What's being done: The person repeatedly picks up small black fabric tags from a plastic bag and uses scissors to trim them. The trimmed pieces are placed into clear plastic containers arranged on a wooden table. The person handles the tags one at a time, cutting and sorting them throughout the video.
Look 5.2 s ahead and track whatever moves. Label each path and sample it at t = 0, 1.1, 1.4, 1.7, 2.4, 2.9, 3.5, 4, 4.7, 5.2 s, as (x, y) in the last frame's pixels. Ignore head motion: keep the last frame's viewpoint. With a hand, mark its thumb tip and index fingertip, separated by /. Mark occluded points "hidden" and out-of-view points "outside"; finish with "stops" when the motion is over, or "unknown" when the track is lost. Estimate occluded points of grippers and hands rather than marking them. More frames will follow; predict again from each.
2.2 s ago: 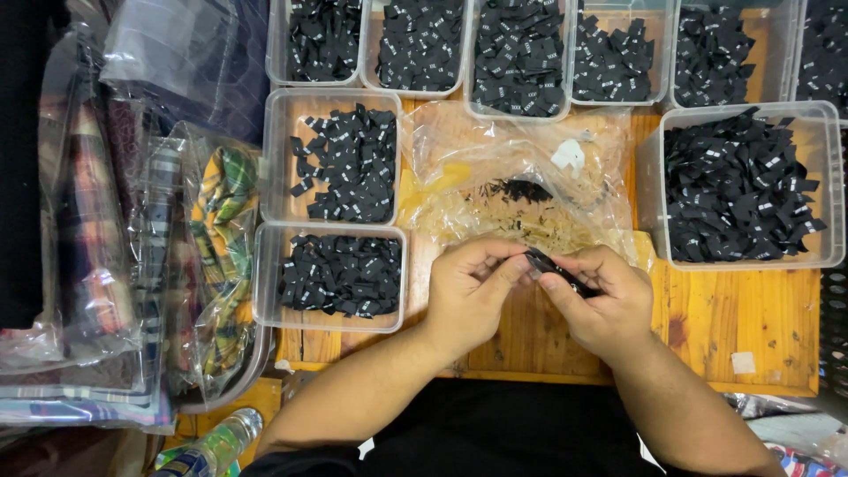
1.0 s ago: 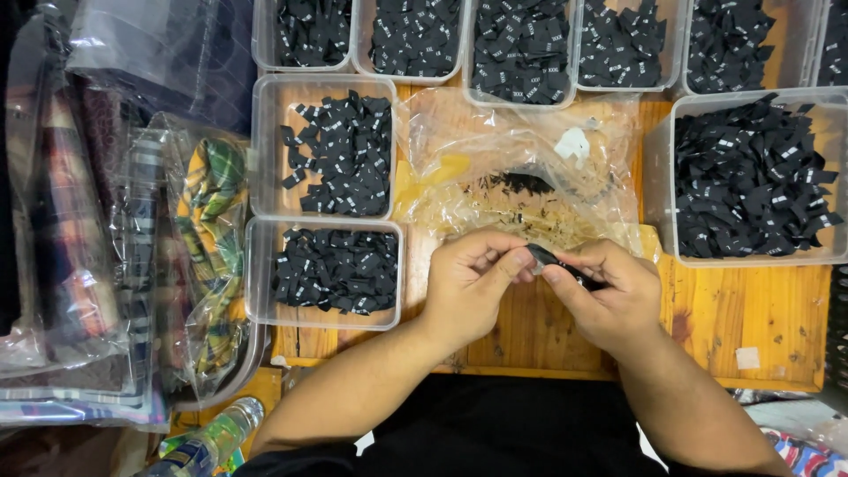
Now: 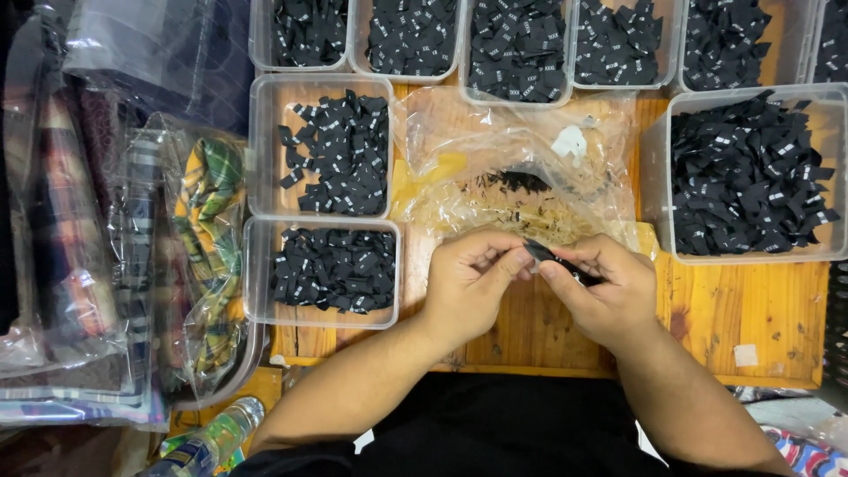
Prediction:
black thread snips: (563, 264) (576, 254) (569, 250) (585, 247) (585, 246) (567, 248) (587, 256) (617, 202) (597, 51) (827, 175)
small black fabric tag: (529, 245) (521, 231) (521, 231) (515, 229) (519, 226) (524, 245) (541, 248) (576, 192) hidden hidden
left hand: (529, 250)/(534, 252) (513, 236)/(525, 224) (512, 238)/(522, 222) (497, 238)/(519, 218) (501, 235)/(518, 207) (519, 246)/(528, 238) (532, 261)/(524, 219) (517, 260)/(521, 234) (527, 269)/(531, 247) (530, 266)/(537, 243)
right hand: (551, 261)/(557, 252) (556, 261)/(573, 229) (551, 255)/(568, 221) (572, 255)/(582, 217) (578, 252)/(581, 233) (586, 260)/(566, 234) (552, 258)/(554, 247) (590, 195)/(587, 192) (580, 74)/(569, 74) (835, 191)/(800, 167)

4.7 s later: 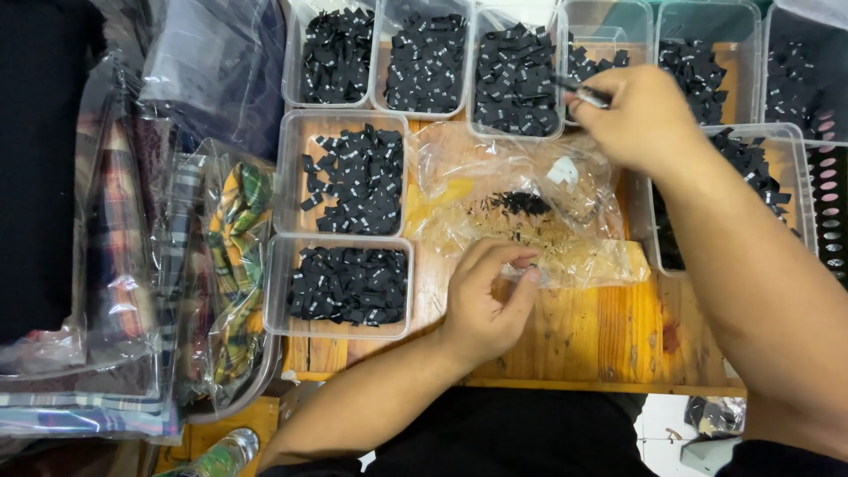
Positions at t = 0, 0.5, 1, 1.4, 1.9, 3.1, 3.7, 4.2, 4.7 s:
black thread snips: (587, 93) (785, 195) (765, 230) (691, 230) (704, 226) (602, 268) (570, 267) (565, 272) (557, 267)
small black fabric tag: hidden hidden hidden hidden hidden (554, 274) (536, 260) stops
left hand: (535, 273)/(538, 254) (537, 272)/(543, 251) (541, 267)/(549, 248) (542, 265)/(546, 246) (543, 264)/(547, 247) (562, 282)/(558, 261) (533, 266)/(534, 250) (533, 262)/(535, 250) (528, 257)/(533, 250)
right hand: (573, 111)/(564, 111) (793, 208)/(763, 188) (733, 239)/(729, 223) (684, 242)/(671, 224) (688, 240)/(679, 228) (566, 271)/(562, 261) (571, 283)/(569, 251) (559, 280)/(567, 254) (570, 276)/(560, 257)

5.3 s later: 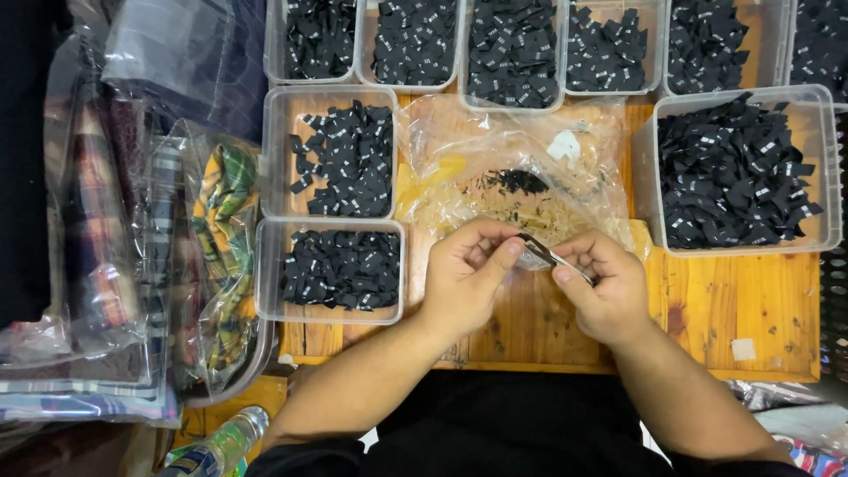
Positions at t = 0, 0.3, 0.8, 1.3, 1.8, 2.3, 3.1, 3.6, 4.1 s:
right hand: (553, 266)/(549, 251) (551, 267)/(552, 249) (549, 266)/(550, 253) (550, 264)/(551, 253) (550, 264)/(552, 254) (553, 254)/(553, 247) (553, 260)/(554, 251) (556, 254)/(557, 247) (562, 252)/(564, 238)

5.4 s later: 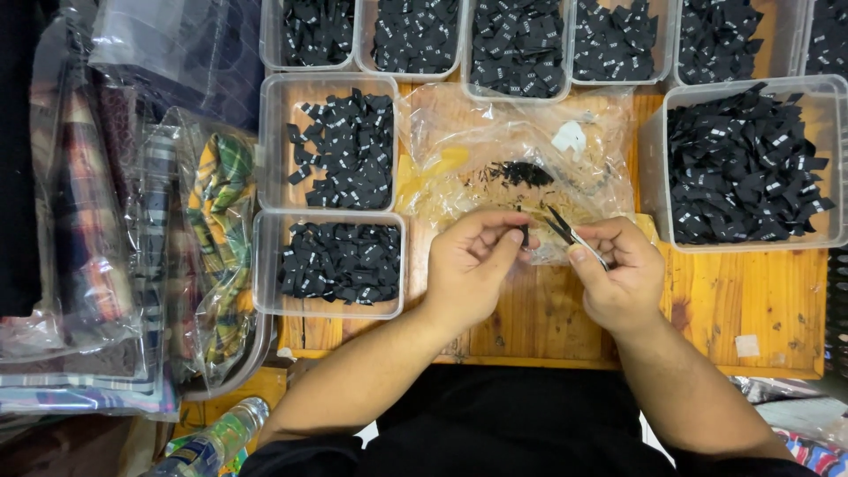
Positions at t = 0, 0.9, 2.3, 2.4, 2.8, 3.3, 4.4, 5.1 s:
black thread snips: (574, 237) (564, 234) (557, 245) (557, 246) (557, 245) (554, 246) (553, 243) (553, 238)
left hand: (517, 232)/(525, 218) (512, 230)/(504, 220) (519, 228)/(523, 218) (519, 227)/(525, 217) (520, 231)/(522, 222) (517, 231)/(521, 222) (523, 232)/(526, 232) (524, 224)/(527, 224)
right hand: (579, 243)/(582, 229) (572, 243)/(572, 230) (555, 243)/(551, 234) (555, 244)/(551, 233) (554, 243)/(552, 232) (549, 244)/(547, 233) (551, 242)/(550, 233) (556, 234)/(550, 227)

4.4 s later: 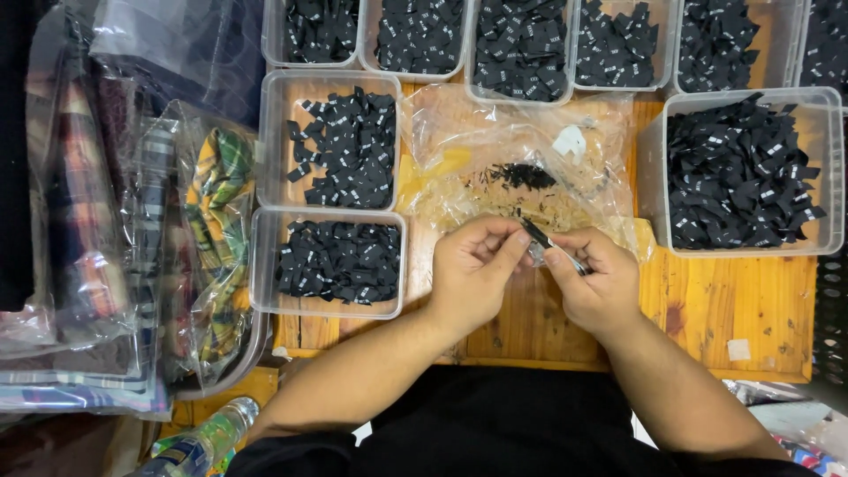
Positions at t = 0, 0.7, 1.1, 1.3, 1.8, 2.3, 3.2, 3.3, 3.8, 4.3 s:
black thread snips: (554, 246) (554, 241) (563, 231) (572, 243) (580, 241) (597, 249) (395, 179) (391, 182) (561, 229) (770, 220)
small black fabric tag: (525, 225) (527, 220) (520, 225) (521, 225) (532, 235) (548, 244) (371, 177) hidden hidden hidden
left hand: (526, 234)/(528, 234) (527, 226)/(530, 227) (495, 219)/(522, 217) (498, 226)/(525, 218) (531, 244)/(540, 220) (541, 258)/(543, 226) (561, 322)/(555, 323) (559, 323)/(558, 319) (565, 302)/(552, 298) (572, 238)/(573, 213)
right hand: (552, 245)/(551, 236) (556, 237)/(551, 230) (577, 240)/(569, 224) (562, 248)/(567, 224) (556, 243)/(555, 228) (568, 241)/(569, 234) (381, 185)/(386, 194) (384, 189)/(378, 194) (529, 223)/(521, 216) (740, 211)/(736, 200)

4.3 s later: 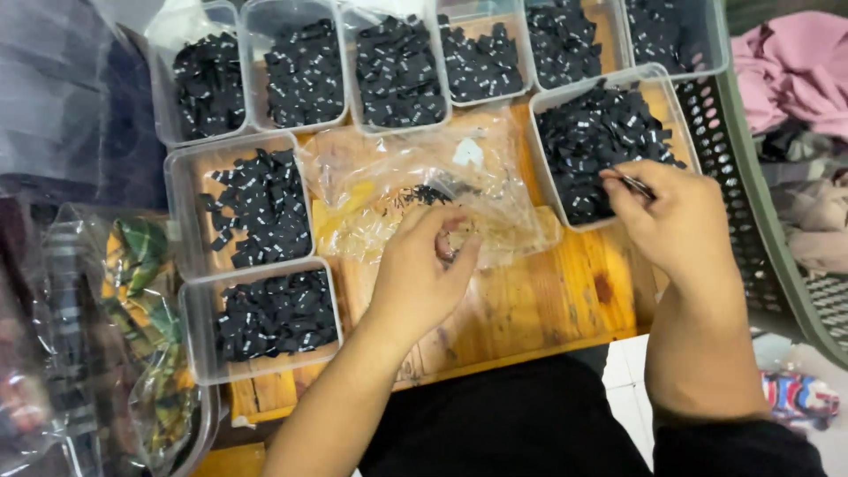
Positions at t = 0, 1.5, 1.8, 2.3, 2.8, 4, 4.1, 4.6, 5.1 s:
black thread snips: (636, 186) (528, 236) (482, 268) (494, 239) (481, 247) (465, 248) (465, 249) (496, 249) (482, 257)
small black fabric tag: hidden hidden (462, 223) (436, 223) (439, 239) (433, 247) (429, 253) (436, 245) (445, 247)
left hand: (472, 240)/(471, 218) (466, 233)/(474, 221) (454, 231)/(461, 220) (433, 227)/(437, 214) (433, 243)/(436, 239) (423, 249)/(431, 241) (408, 249)/(429, 240) (435, 256)/(437, 239) (439, 253)/(441, 228)
right hand: (611, 184)/(607, 175) (499, 240)/(502, 219) (462, 242)/(460, 236) (508, 246)/(476, 238) (492, 250)/(480, 240) (480, 254)/(472, 249) (479, 255)/(473, 250) (478, 254)/(475, 231) (453, 255)/(449, 236)

